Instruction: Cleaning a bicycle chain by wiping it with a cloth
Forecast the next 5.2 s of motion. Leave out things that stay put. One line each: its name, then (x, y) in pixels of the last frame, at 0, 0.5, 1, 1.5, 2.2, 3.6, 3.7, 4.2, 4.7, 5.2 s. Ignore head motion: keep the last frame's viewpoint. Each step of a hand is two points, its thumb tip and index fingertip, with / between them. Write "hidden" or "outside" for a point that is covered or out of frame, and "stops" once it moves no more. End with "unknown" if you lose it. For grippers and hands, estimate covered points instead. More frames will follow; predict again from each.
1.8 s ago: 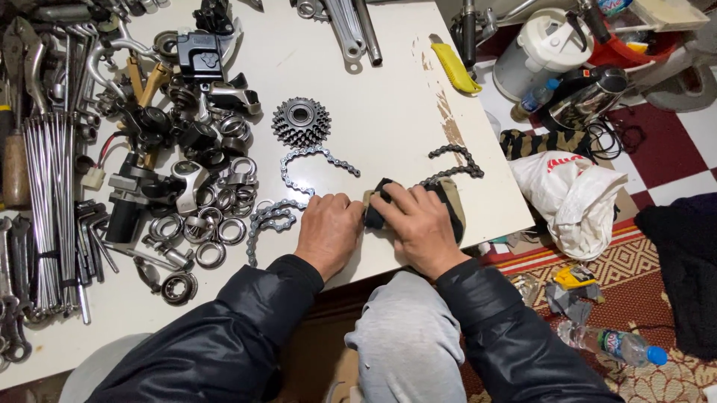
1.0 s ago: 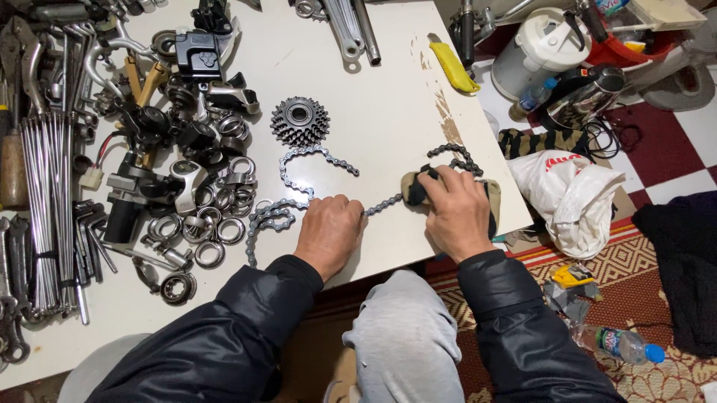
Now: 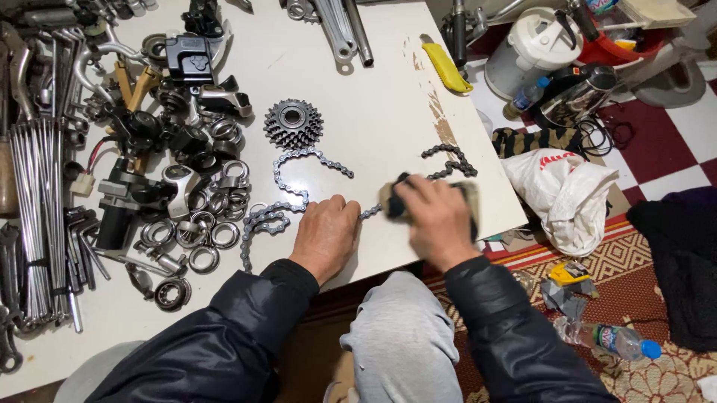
khaki and black camouflage cloth: (428, 203) (424, 205) (446, 196) (456, 186) (448, 185) (480, 187) (498, 178) (488, 186) (476, 191) (469, 190)
right hand: (420, 205)/(399, 184) (413, 214)/(393, 189) (424, 205)/(415, 176) (432, 182)/(428, 170) (425, 185)/(422, 172) (461, 185)/(462, 172) (485, 178)/(489, 162) (469, 189)/(474, 171) (444, 190)/(459, 165) (446, 188)/(452, 177)

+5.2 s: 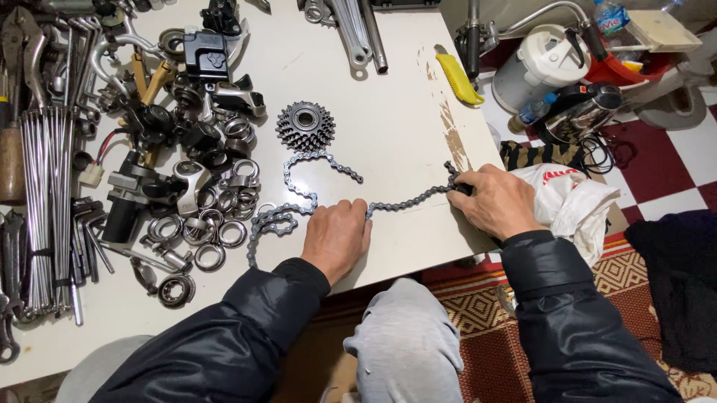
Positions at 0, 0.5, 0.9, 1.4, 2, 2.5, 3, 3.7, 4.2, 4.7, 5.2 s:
metal bicycle chain: (378, 206) (382, 204) (384, 203) (363, 215) (359, 218) (362, 219) (365, 218) (358, 219) (359, 217) (358, 218) (365, 220)
khaki and black camouflage cloth: (474, 198) (472, 189) (460, 195) (411, 210) (411, 214) (413, 214) (423, 211) (408, 215) (407, 215) (402, 212) (439, 204)
left hand: (367, 221)/(358, 217) (372, 220)/(368, 214) (375, 218)/(370, 209) (359, 226)/(352, 218) stops
right hand: (452, 195)/(457, 184) (447, 185)/(443, 174) (442, 204)/(452, 173) (388, 216)/(389, 192) (382, 222)/(377, 204) (387, 221)/(382, 206) (394, 217)/(389, 205) (383, 221)/(374, 210) (376, 221)/(368, 210) (374, 217)/(371, 202) (415, 201)/(414, 188)

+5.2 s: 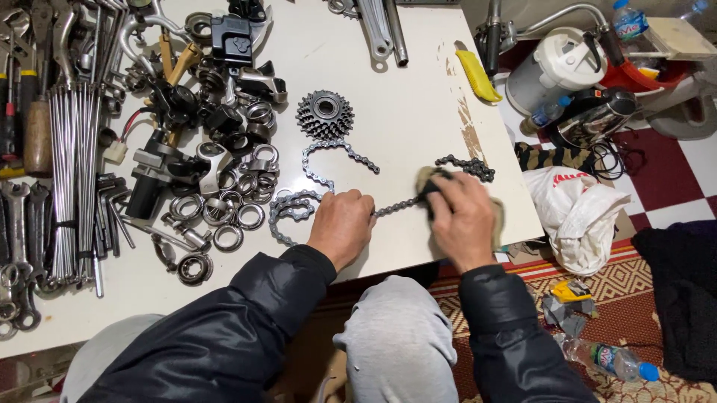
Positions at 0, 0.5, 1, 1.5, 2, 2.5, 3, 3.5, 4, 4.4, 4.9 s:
khaki and black camouflage cloth: (455, 200) (447, 200) (460, 202) (447, 206) (430, 208) (426, 209) (428, 209) (424, 211) (469, 205) (462, 215) (509, 216)
right hand: (431, 195)/(431, 183) (424, 202)/(421, 190) (439, 198)/(438, 188) (426, 196)/(429, 188) (408, 195)/(415, 191) (398, 204)/(401, 194) (399, 205)/(399, 198) (394, 214)/(391, 201) (445, 198)/(447, 186) (442, 213)/(443, 199) (496, 200)/(501, 191)

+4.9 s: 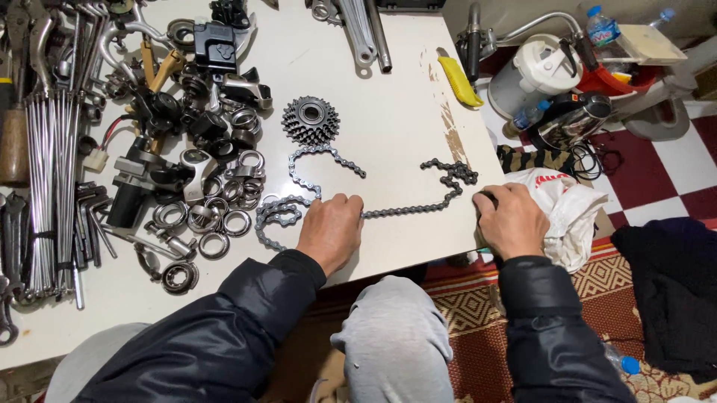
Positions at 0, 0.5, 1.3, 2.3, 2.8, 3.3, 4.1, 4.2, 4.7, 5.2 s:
metal bicycle chain: (373, 214) (351, 202) (352, 199) (354, 209) (352, 206) (345, 215) (347, 214) (350, 212) (348, 215) (342, 216)
khaki and black camouflage cloth: (493, 215) (487, 205) (481, 222) (456, 188) (414, 189) (370, 195) (379, 188) (402, 172) (386, 186) (365, 203)
left hand: (358, 217)/(353, 216) (323, 206)/(320, 203) (321, 208)/(319, 204) (340, 219)/(335, 214) (342, 221)/(335, 215) (337, 225)/(329, 218) (335, 222)/(333, 224) stops
right hand: (480, 200)/(484, 191) (470, 189)/(477, 176) (460, 213)/(459, 193) (439, 173)/(445, 163) (398, 206)/(413, 170) (371, 210)/(368, 186) (383, 199)/(377, 184) (401, 182)/(399, 167) (394, 194)/(385, 184) (366, 219)/(355, 205)

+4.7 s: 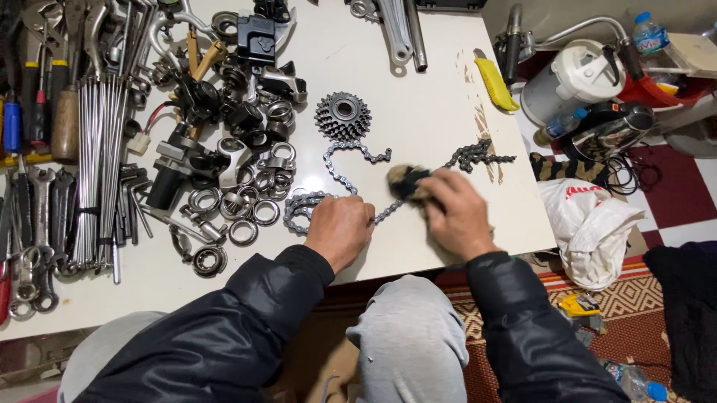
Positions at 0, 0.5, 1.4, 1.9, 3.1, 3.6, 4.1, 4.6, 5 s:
khaki and black camouflage cloth: (421, 190) (401, 205) (443, 190) (434, 190) (433, 191) (419, 213) (463, 181) (453, 189) (423, 219)
right hand: (428, 198)/(421, 187) (400, 221)/(391, 207) (440, 184)/(439, 169) (433, 185)/(427, 175) (429, 183)/(418, 178) (400, 213)/(388, 200) (457, 174)/(445, 162) (453, 179)/(435, 172) (405, 215)/(384, 204)

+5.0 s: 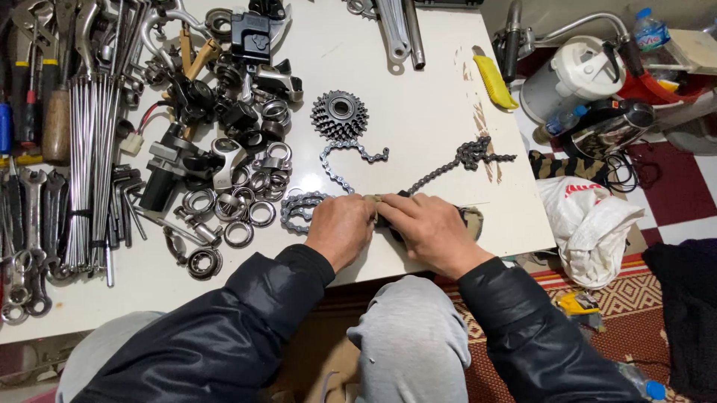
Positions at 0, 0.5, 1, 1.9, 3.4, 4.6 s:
metal bicycle chain: (375, 216) (385, 214) (383, 214) (384, 213) (392, 205) (392, 200)
khaki and black camouflage cloth: (421, 217) (463, 180) (451, 187) (443, 196) (504, 204) (454, 209)
right hand: (403, 213)/(381, 202) (459, 175)/(442, 164) (454, 177)/(437, 170) (419, 195)/(408, 180) (474, 180)/(484, 170) (439, 175)/(464, 178)

